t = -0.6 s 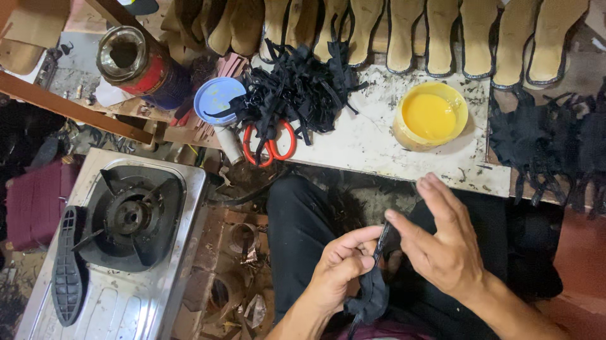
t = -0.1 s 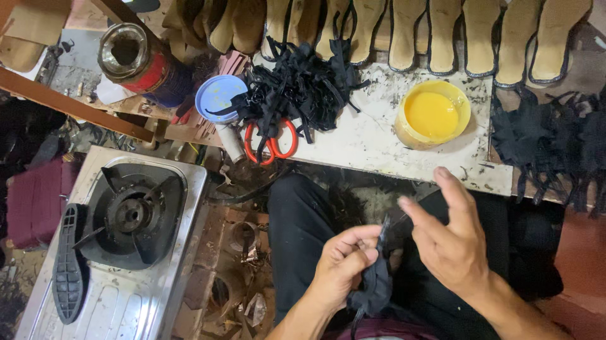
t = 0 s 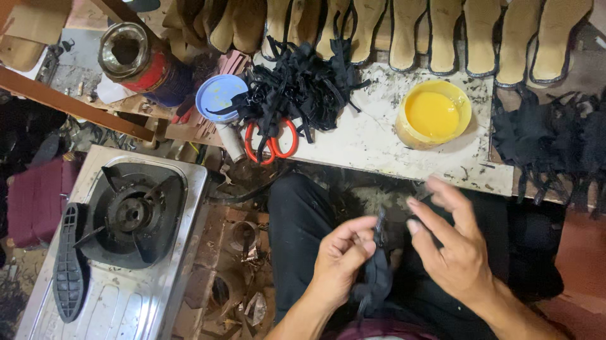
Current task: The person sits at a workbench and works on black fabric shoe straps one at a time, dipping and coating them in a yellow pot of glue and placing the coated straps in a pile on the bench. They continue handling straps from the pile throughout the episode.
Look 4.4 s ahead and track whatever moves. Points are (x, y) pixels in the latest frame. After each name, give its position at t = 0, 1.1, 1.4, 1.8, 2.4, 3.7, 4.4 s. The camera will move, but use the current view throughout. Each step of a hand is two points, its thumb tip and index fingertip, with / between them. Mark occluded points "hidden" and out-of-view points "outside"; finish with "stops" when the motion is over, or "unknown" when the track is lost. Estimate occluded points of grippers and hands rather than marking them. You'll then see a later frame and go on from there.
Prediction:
black fabric shoe strap: (376, 272) (365, 204) (364, 203) (369, 202) (357, 196) (399, 234) (397, 228)
left hand: (371, 245)/(375, 223) (370, 231)/(375, 232) (369, 228)/(375, 230) (372, 230)/(378, 230) (364, 220)/(371, 221) (392, 266)/(394, 265) (390, 253)/(391, 251)
right hand: (411, 227)/(410, 201) (388, 267)/(400, 219) (397, 267)/(390, 247) (398, 262)/(386, 246) (402, 268)/(387, 252) (412, 248)/(416, 210) (409, 254)/(420, 211)

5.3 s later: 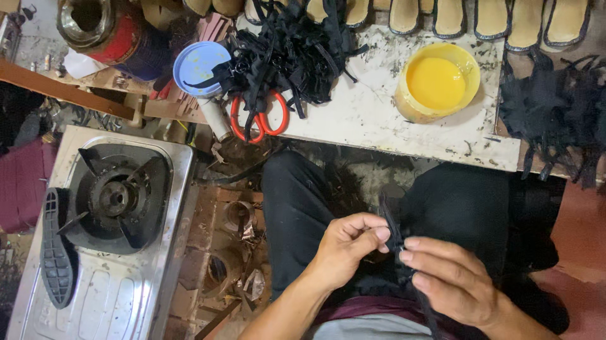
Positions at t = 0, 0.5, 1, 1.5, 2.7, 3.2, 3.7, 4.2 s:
black fabric shoe strap: (397, 241) (401, 235) (402, 229) (392, 222) (399, 224) (400, 224) (405, 228) (408, 240)
left hand: (382, 233)/(388, 233) (384, 227)/(385, 225) (390, 236)/(390, 238) (385, 230)/(382, 234) (390, 235)/(389, 233) (393, 243)/(385, 219) (393, 249)/(387, 218) (385, 257)/(379, 224)
right hand: (415, 270)/(421, 267) (415, 239)/(422, 204) (418, 227)/(426, 195) (406, 239)/(430, 200) (412, 227)/(427, 189) (411, 235)/(427, 186) (422, 230)/(459, 178) (425, 246)/(464, 193)

